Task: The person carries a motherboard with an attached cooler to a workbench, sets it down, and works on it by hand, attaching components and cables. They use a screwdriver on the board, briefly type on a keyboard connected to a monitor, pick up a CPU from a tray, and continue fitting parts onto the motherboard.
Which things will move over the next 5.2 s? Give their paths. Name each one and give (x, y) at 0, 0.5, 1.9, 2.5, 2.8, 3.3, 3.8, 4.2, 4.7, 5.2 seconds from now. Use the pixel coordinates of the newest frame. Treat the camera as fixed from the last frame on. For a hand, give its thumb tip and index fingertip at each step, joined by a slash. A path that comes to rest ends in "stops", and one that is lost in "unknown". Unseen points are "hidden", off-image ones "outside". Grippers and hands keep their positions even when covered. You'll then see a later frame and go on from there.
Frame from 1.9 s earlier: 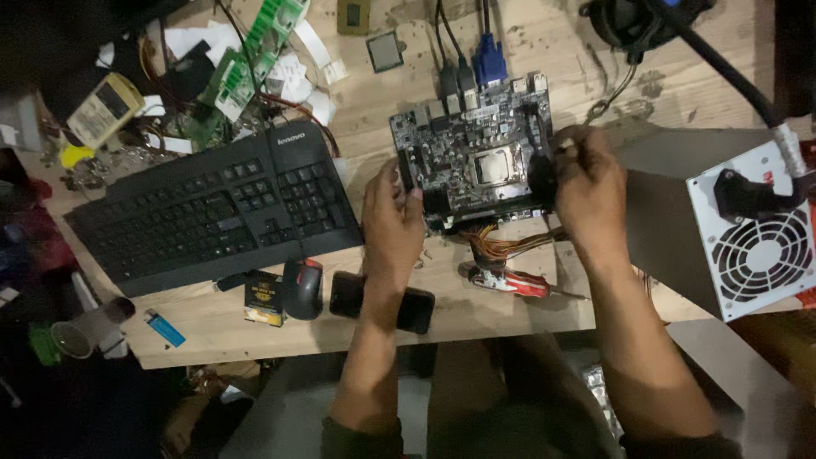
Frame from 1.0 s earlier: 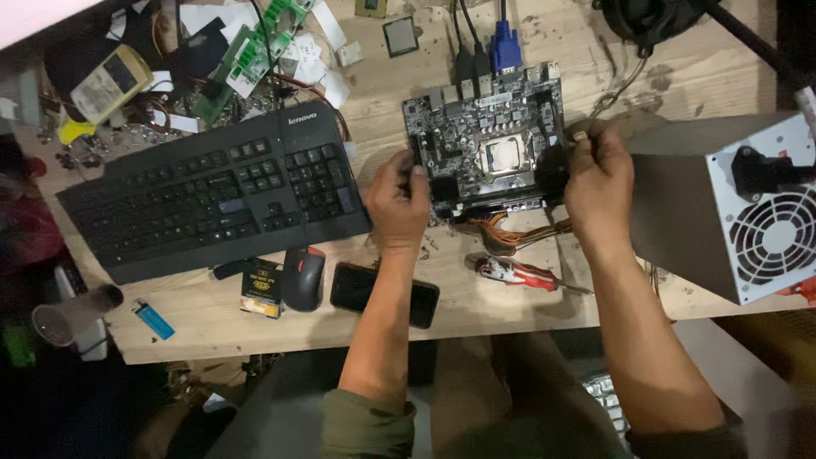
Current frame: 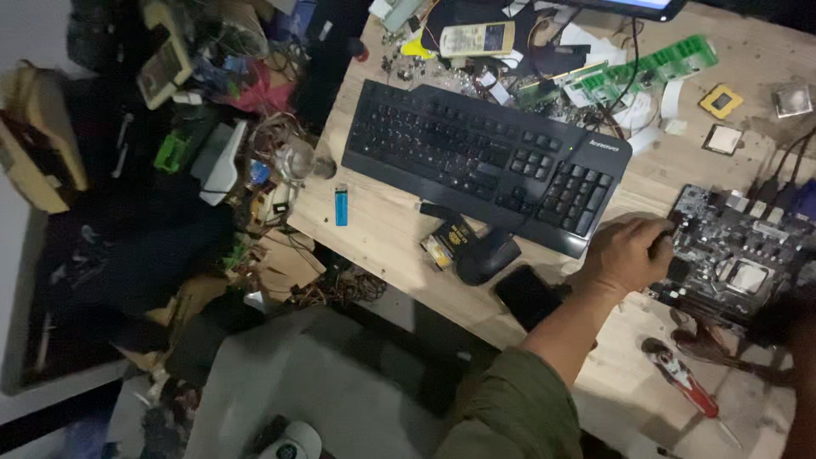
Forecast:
left hand: (668, 237)/(666, 227) (681, 263)/(677, 247) (646, 265)/(650, 250) (453, 229)/(456, 220) (402, 222)/(405, 211) (421, 216)/(423, 207) (425, 217)/(428, 209) stops

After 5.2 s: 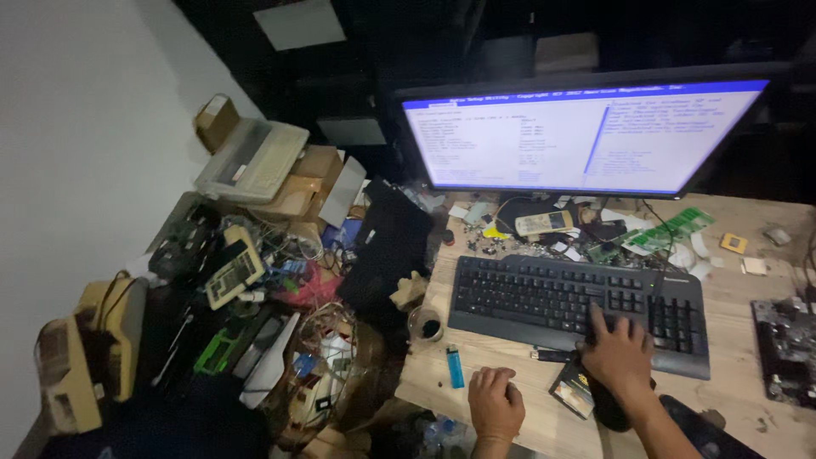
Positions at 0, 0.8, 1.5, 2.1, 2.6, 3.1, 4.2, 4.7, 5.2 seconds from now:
left hand: (510, 385)/(512, 374) (507, 389)/(505, 380) outside outside outside outside/(749, 406) (792, 449)/(804, 439) (793, 456)/(808, 445) (733, 413)/(762, 422)
right hand: (578, 345)/(595, 303) (582, 362)/(605, 321) outside outside outside outside/(803, 441) outside outside outside

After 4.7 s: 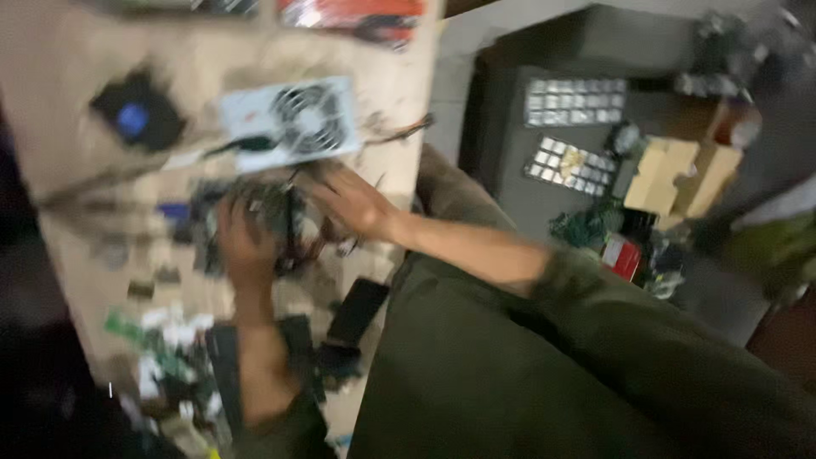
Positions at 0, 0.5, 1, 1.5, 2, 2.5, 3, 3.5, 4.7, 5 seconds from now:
silver-topped square CPU: hidden hidden hidden hidden hidden (450, 283) (597, 202) (602, 191) hidden hidden
small metal bracket: hidden (564, 286) hidden hidden hidden hidden hidden hidden (582, 192) (583, 192)
left hand: (262, 215)/(247, 198) (243, 235)/(241, 211) (239, 203)/(246, 186) (251, 191)/(240, 181) (236, 200)/(244, 179) (423, 282)/(420, 270) (477, 323)/(457, 317) (483, 325)/(459, 320) (483, 326)/(465, 323) (486, 323)/(468, 320)
right hand: (321, 206)/(304, 182) (553, 286)/(563, 270) (509, 275)/(513, 262) (527, 271)/(531, 258) (533, 266)/(536, 252) (459, 282)/(448, 270) (581, 191)/(575, 188) (587, 179)/(585, 176) (578, 188)/(588, 178) (580, 186)/(588, 178)

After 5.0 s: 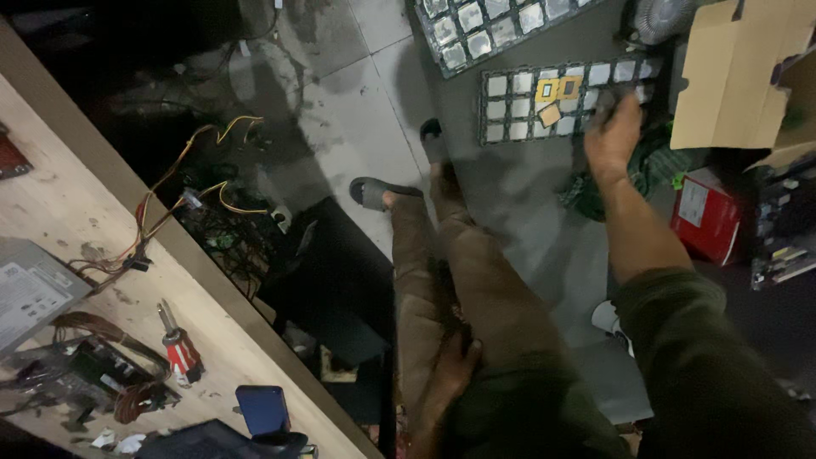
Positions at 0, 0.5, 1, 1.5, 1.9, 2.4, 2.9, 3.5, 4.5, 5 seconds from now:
small metal bracket: (604, 106) (581, 131) (557, 155) (573, 108) hidden hidden hidden hidden hidden hidden
left hand: (478, 339)/(466, 327) (478, 342)/(466, 328) (451, 348)/(443, 334) (467, 374)/(463, 372) (468, 365)/(463, 361) (431, 285)/(439, 275) (202, 328)/(208, 311) (92, 320)/(72, 331) (28, 324)/(31, 328) outside
right hand: (597, 96)/(608, 78) (562, 174)/(585, 142) (535, 151)/(546, 144) (550, 101)/(567, 92) (555, 100)/(558, 89) (502, 213)/(509, 188) (395, 108)/(404, 95) (365, 97)/(388, 74) (304, 90)/(333, 64) (249, 146)/(263, 114)

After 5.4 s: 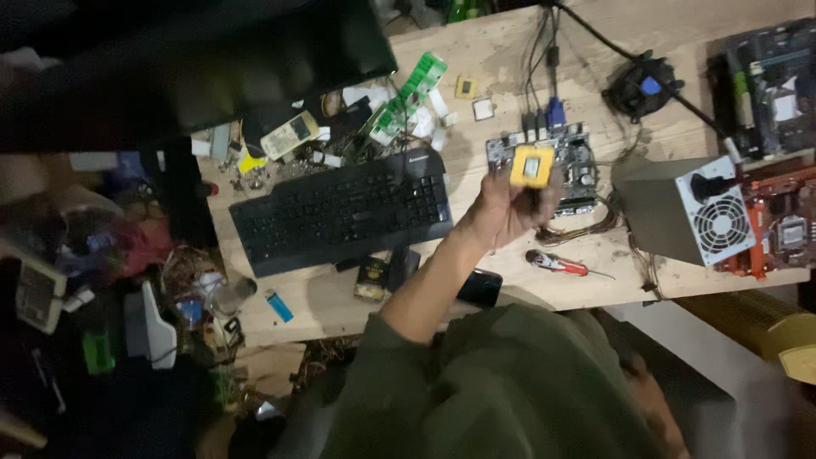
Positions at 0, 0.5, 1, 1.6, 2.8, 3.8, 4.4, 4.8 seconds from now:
silver CPU with gold underside: (532, 166) (624, 346) (608, 341) (594, 345) (532, 202) (543, 205) (545, 194) (545, 192)
left hand: (520, 166)/(558, 186) (587, 318)/(608, 345) (568, 315)/(594, 344) (563, 324)/(583, 352) (524, 217)/(518, 199) (533, 223)/(529, 201) (532, 210)/(528, 192) (535, 206)/(531, 187)
right hand: (622, 350)/(617, 345) (639, 331)/(626, 325) (627, 327)/(617, 317) (609, 349)/(616, 350) (595, 402)/(594, 399) (597, 291)/(592, 285) (594, 213)/(601, 201) (588, 210)/(596, 196)

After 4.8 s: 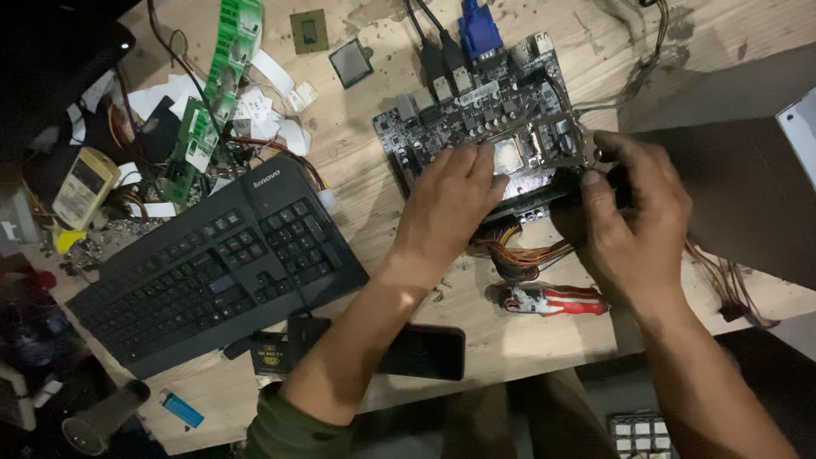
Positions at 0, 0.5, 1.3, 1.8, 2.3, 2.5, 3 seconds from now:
small metal bracket: (588, 150) (586, 150) (586, 150) (556, 174) (528, 195) (530, 177) (532, 165)
left hand: (502, 182)/(487, 151) (501, 186)/(489, 150) (517, 161)/(526, 135) (471, 163)/(504, 145) (462, 167)/(485, 153) (471, 157)/(485, 146) (478, 150)/(493, 131)
right hand: (593, 172)/(602, 143) (589, 175)/(599, 145) (594, 173)/(601, 145) (581, 168)/(585, 152) (544, 199)/(532, 187) (535, 193)/(532, 184) (523, 177)/(528, 168)

